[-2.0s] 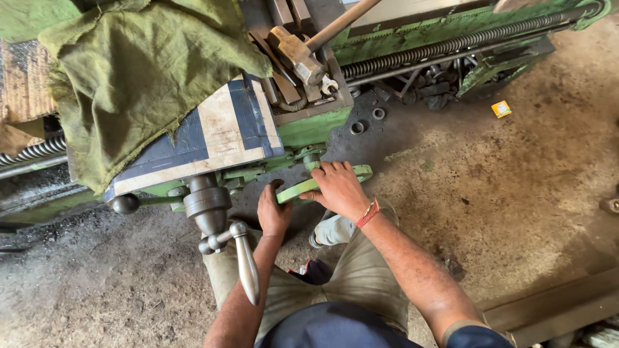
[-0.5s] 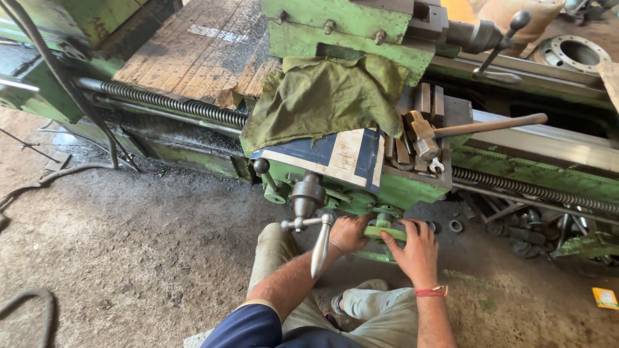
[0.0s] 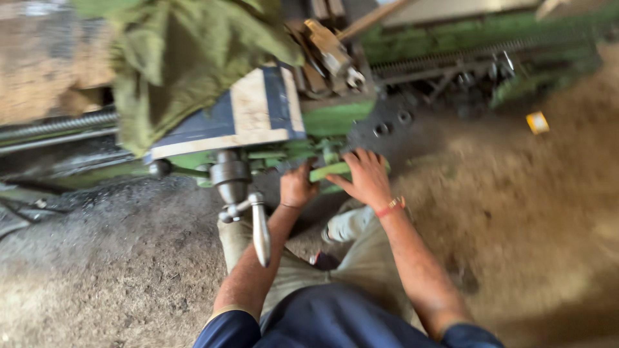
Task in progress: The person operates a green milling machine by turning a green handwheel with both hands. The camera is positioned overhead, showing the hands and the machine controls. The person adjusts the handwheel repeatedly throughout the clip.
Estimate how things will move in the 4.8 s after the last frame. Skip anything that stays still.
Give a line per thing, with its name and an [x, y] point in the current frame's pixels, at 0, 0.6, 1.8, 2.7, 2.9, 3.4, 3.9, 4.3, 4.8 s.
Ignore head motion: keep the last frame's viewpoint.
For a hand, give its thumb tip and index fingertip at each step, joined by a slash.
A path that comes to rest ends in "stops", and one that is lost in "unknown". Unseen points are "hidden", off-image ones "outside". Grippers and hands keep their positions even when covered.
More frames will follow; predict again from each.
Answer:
left hand: [314, 180]/[315, 157] [311, 177]/[309, 166] [308, 182]/[307, 170] stops
right hand: [328, 177]/[345, 158] [321, 186]/[338, 164] [319, 187]/[338, 165] [318, 186]/[335, 165] [317, 187]/[335, 166] stops

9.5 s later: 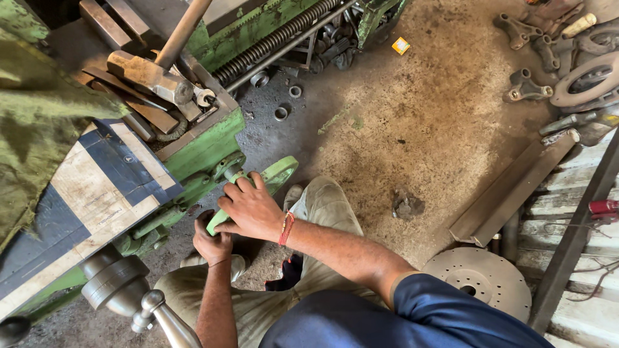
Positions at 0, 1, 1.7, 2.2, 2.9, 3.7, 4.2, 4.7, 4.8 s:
left hand: [221, 220]/[211, 212] [222, 222]/[209, 209] [247, 215]/[208, 192] [248, 208]/[208, 184] [242, 202]/[226, 184] [248, 202]/[230, 191] [244, 207]/[226, 192] stops
right hand: [220, 231]/[225, 202] [250, 199]/[259, 175] [246, 204]/[254, 174] [242, 205]/[250, 177] [248, 207]/[248, 176] [245, 208]/[246, 180] [251, 201]/[256, 174] stops

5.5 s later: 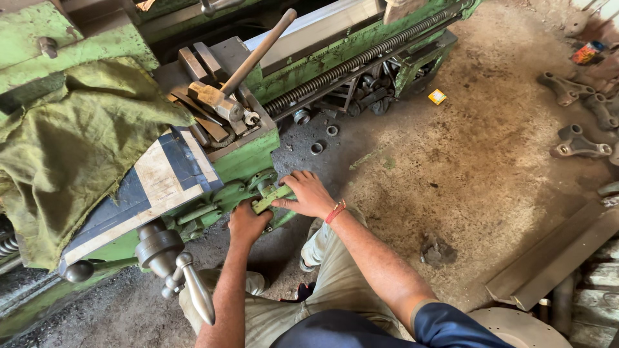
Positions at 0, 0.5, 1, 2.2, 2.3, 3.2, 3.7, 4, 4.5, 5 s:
left hand: [270, 213]/[258, 198] [269, 213]/[258, 197] [267, 214]/[256, 198] [263, 217]/[254, 200] stops
right hand: [274, 207]/[284, 181] [272, 207]/[281, 183] [271, 208]/[280, 184] [264, 211]/[275, 186] [264, 211]/[275, 187] [262, 213]/[274, 187] [261, 214]/[272, 187] stops

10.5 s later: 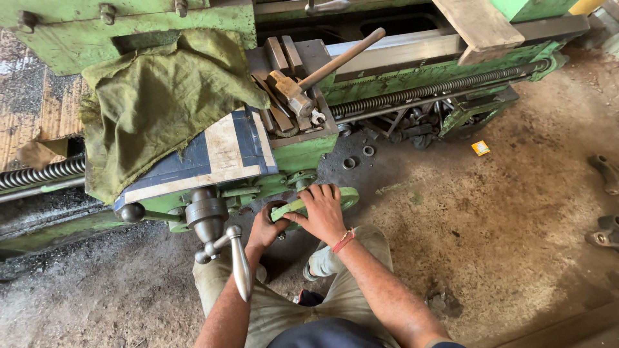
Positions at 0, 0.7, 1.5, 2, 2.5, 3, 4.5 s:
right hand: [285, 216]/[301, 196] [284, 218]/[300, 198] [283, 218]/[297, 197] [281, 220]/[296, 199] [279, 221]/[294, 200] [279, 221]/[292, 200] [275, 225]/[291, 205]

